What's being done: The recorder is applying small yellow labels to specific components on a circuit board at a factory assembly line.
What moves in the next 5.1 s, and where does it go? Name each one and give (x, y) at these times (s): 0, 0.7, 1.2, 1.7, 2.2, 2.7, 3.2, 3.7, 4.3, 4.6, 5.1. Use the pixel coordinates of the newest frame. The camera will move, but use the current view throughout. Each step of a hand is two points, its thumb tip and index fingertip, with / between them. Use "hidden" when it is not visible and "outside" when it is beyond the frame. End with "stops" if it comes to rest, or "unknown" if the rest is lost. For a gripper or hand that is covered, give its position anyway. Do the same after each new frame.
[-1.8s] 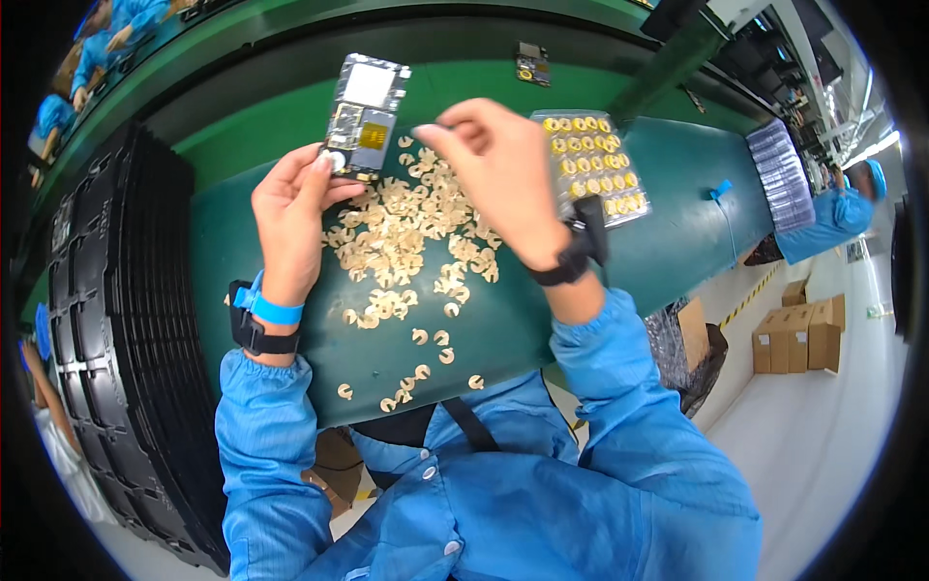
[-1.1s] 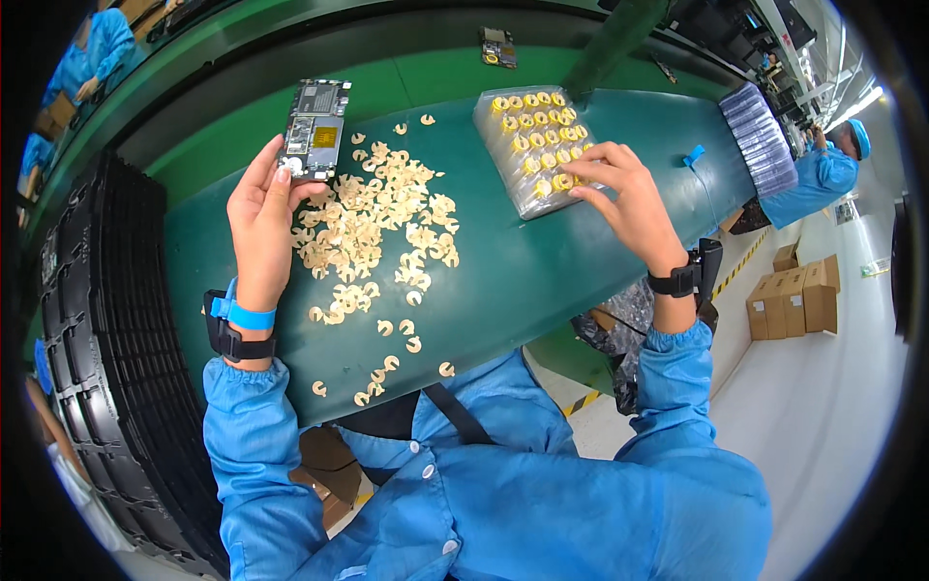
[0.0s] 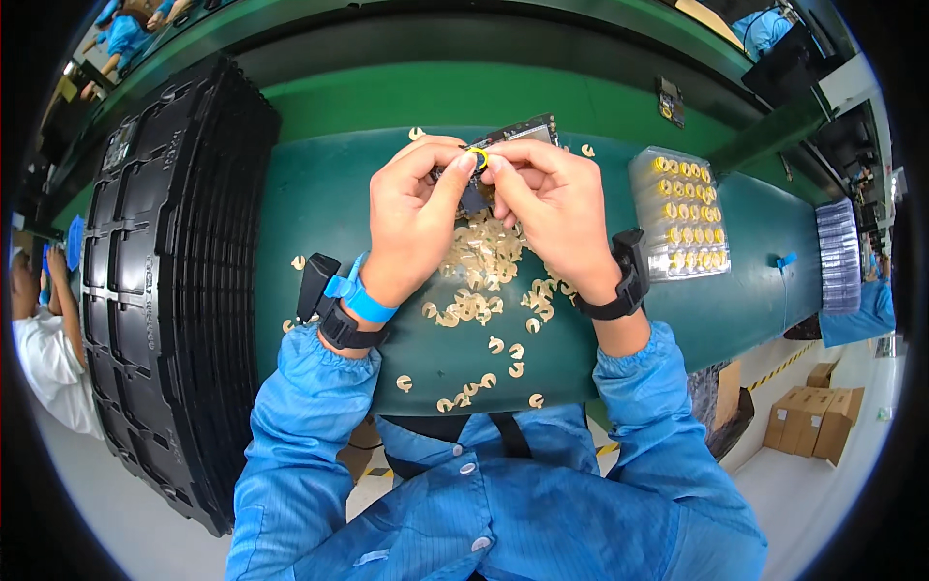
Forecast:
circuit board with silver shield: (501, 153) (506, 163) (475, 143) (499, 167) (509, 158) (507, 146) (483, 133) (509, 131) stops
yellow ring label: (476, 160) (485, 167) (432, 132) (481, 155) (487, 157) (484, 158) (514, 144) (516, 145) (486, 168) stops
left hand: (467, 163)/(474, 162) (476, 167)/(478, 167) (428, 133)/(444, 139) (472, 158)/(478, 158) (455, 140)/(485, 161) (472, 161)/(481, 152) (450, 151)/(462, 130) (471, 162)/(486, 156) (469, 160)/(488, 155) stops
right hand: (494, 166)/(483, 160) (495, 182)/(500, 176) (509, 187)/(512, 191) (493, 172)/(494, 158) (509, 167)/(508, 154) (496, 173)/(499, 157) (525, 150)/(525, 147) (526, 149)/(520, 149) (504, 167)/(507, 170) (500, 171)/(501, 175) (499, 174)/(502, 176)

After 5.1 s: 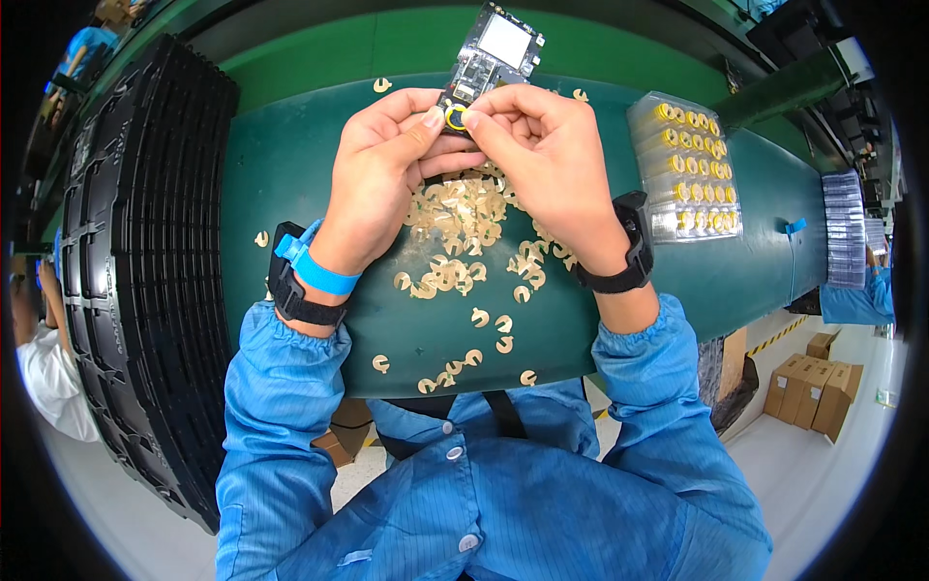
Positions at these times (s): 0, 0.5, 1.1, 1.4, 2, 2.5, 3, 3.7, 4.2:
circuit board with silver shield: (491, 67) (494, 65) (505, 64) (500, 63) (493, 70) (487, 66) (461, 66) (456, 58) (442, 34)
yellow ring label: (456, 116) (459, 114) (457, 110) (453, 111) (450, 117) (446, 115) (423, 95) (415, 97) (405, 90)
left hand: (437, 106)/(467, 101) (449, 112)/(466, 101) (446, 111)/(464, 88) (443, 108)/(465, 83) (441, 108)/(464, 83) (440, 106)/(457, 84) (416, 89)/(424, 72) (414, 86)/(425, 68) (405, 86)/(424, 65)
right hand: (474, 122)/(478, 124) (476, 121)/(480, 124) (482, 125)/(489, 120) (485, 121)/(480, 102) (486, 123)/(474, 106) (475, 128)/(466, 111) (457, 329)/(387, 342) (542, 139)/(530, 103) (458, 75)/(467, 89)

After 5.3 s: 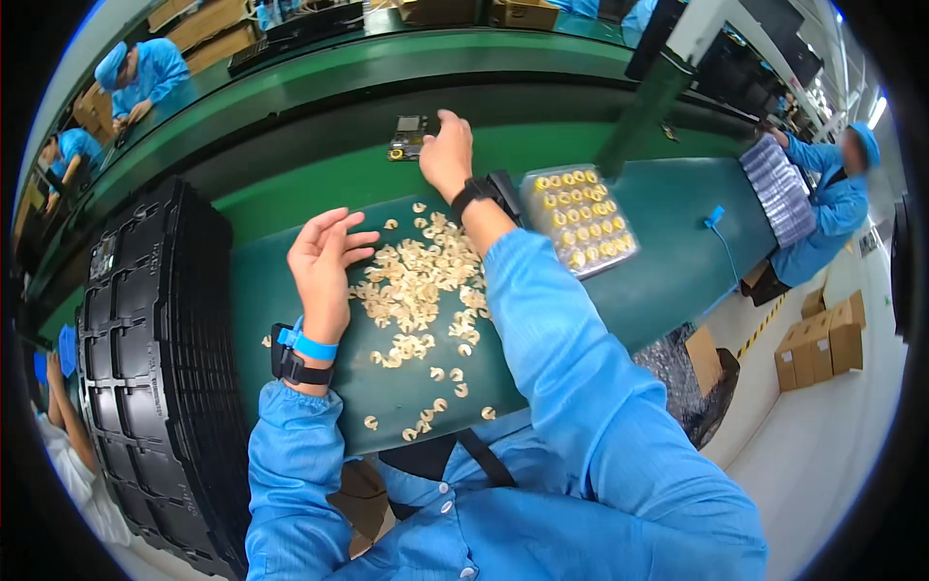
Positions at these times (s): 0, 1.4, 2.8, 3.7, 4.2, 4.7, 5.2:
circuit board with silver shield: (412, 138) (514, 120) stops
circuit board with silver shield: (103, 257) (103, 257) (103, 257) (103, 257) (103, 257) (91, 248) (77, 238)
yellow ring label: hidden (381, 229) (402, 239) (410, 225) (433, 199) (398, 222) (400, 220)
left hand: (341, 221)/(348, 208) (384, 241)/(387, 226) (385, 246)/(387, 229) (400, 239)/(400, 235) (294, 135)/(290, 133) (102, 250)/(108, 226) (106, 260)/(107, 238)
right hand: (430, 135)/(438, 117) (396, 241)/(389, 239) (411, 231)/(403, 247) (421, 230)/(419, 221) (434, 208)/(434, 199) (406, 247)/(407, 219) (404, 249)/(406, 219)

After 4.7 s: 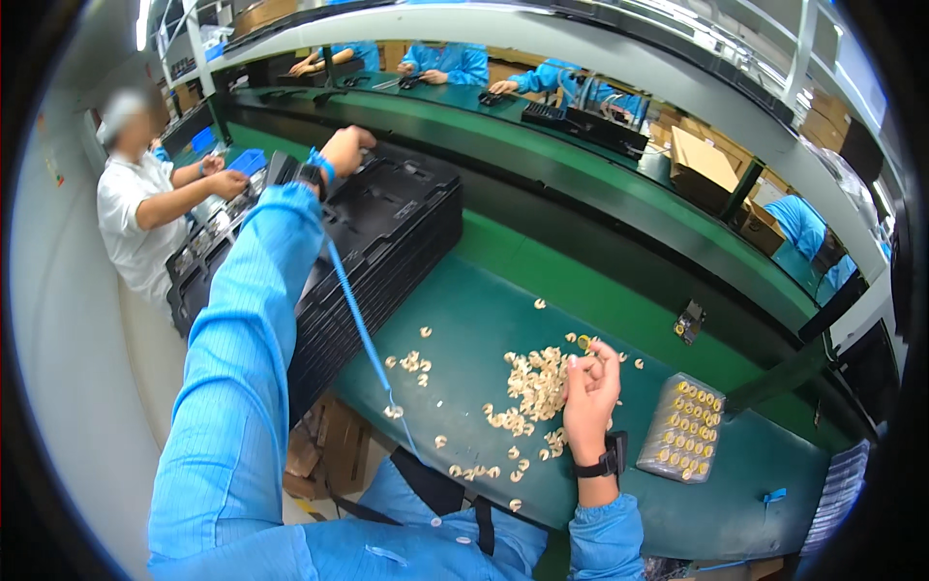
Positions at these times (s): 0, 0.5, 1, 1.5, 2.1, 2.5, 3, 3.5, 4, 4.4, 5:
circuit board with silver shield: (358, 147) (359, 131) (360, 113) (611, 331) (579, 356) (581, 369) (533, 391) (559, 376) (601, 361) (603, 345) (612, 341)
yellow ring label: (584, 343) (585, 342) (592, 336) (648, 325) (647, 327) (655, 326) (615, 314) (642, 320) (674, 330) (640, 338) (583, 353)
left hand: (357, 151)/(374, 142) (355, 161)/(369, 149) (365, 116)/(356, 113) (628, 297)/(623, 295) (569, 327)/(578, 325) (561, 343)/(567, 347) (569, 353)/(570, 347) (569, 342)/(569, 345) (569, 342)/(578, 341) (571, 345)/(577, 348) (576, 345)/(585, 352)
right hand: (575, 363)/(590, 346) (572, 362)/(588, 345) (574, 364)/(595, 341) (633, 352)/(645, 330) (599, 356)/(642, 333) (602, 354)/(652, 332) (569, 364)/(617, 325) (592, 357)/(640, 328) (632, 352)/(670, 337) (633, 349)/(642, 342) (591, 358)/(593, 360)

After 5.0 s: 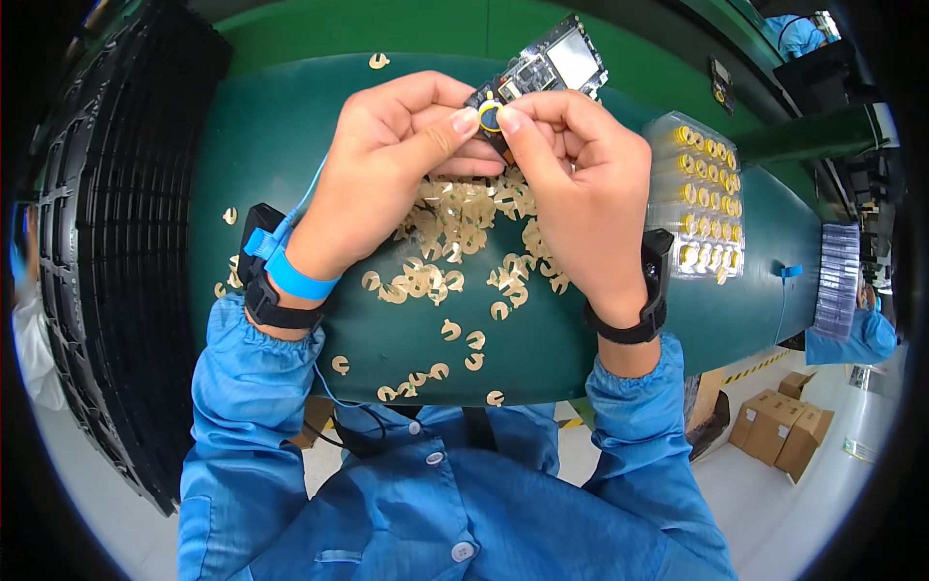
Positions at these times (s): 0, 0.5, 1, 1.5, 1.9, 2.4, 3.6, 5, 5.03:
circuit board with silver shield: (540, 78) (544, 87) (554, 82) (550, 93) (550, 100) (543, 101) (510, 77) outside outside
left hand: (468, 108)/(494, 113) (468, 113)/(497, 109) (477, 109)/(497, 95) (471, 100)/(491, 85) (470, 107)/(490, 90) (466, 105)/(488, 90) (464, 90)/(479, 87) (359, 461)/(368, 450) (347, 460)/(355, 449)
right hand: (511, 123)/(515, 124) (510, 125)/(518, 126) (520, 120)/(523, 110) (516, 125)/(525, 116) (519, 130)/(520, 116) (516, 132)/(518, 117) (502, 138)/(496, 112) (126, 258)/(79, 250) (125, 296)/(79, 299)

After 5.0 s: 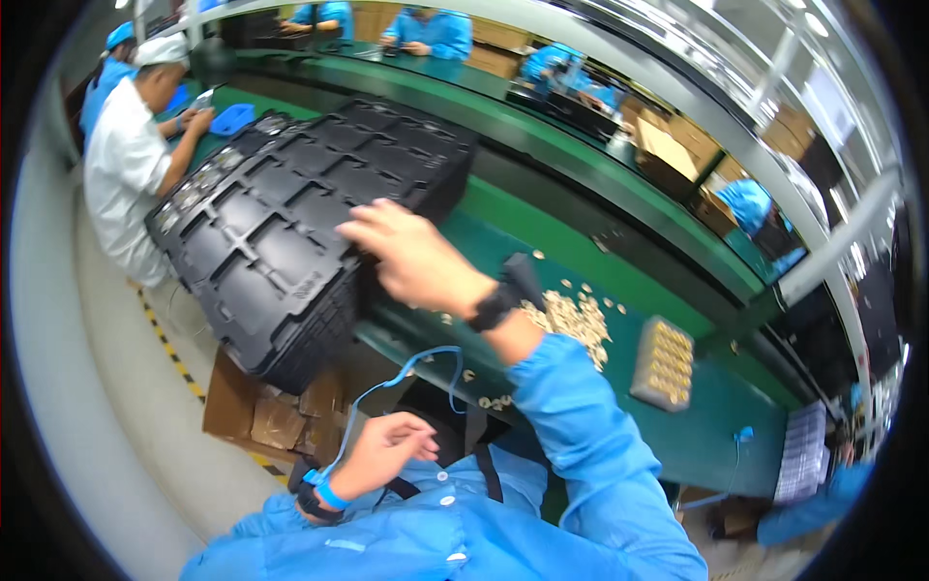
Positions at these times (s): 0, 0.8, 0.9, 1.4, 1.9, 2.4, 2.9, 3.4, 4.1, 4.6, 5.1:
black plastic tray: (298, 221) (293, 198) (294, 197) (291, 105) outside outside (682, 24) (666, 59) (676, 37) (648, 32) (640, 41)
left hand: (431, 436)/(437, 434) (416, 440)/(423, 439) (414, 442)/(421, 439) (411, 440)/(419, 439) (413, 444)/(421, 441) (434, 455)/(441, 452) (429, 443)/(436, 441) (445, 439)/(451, 439) stops
right hand: (402, 251)/(374, 219) (354, 210)/(336, 197) (353, 201)/(342, 192) (388, 81)/(387, 69) outside (796, 36)/(794, 28) (758, 100)/(764, 110) (792, 118)/(788, 104) (740, 53)/(735, 47) (710, 63)/(695, 34) (686, 63)/(687, 56)

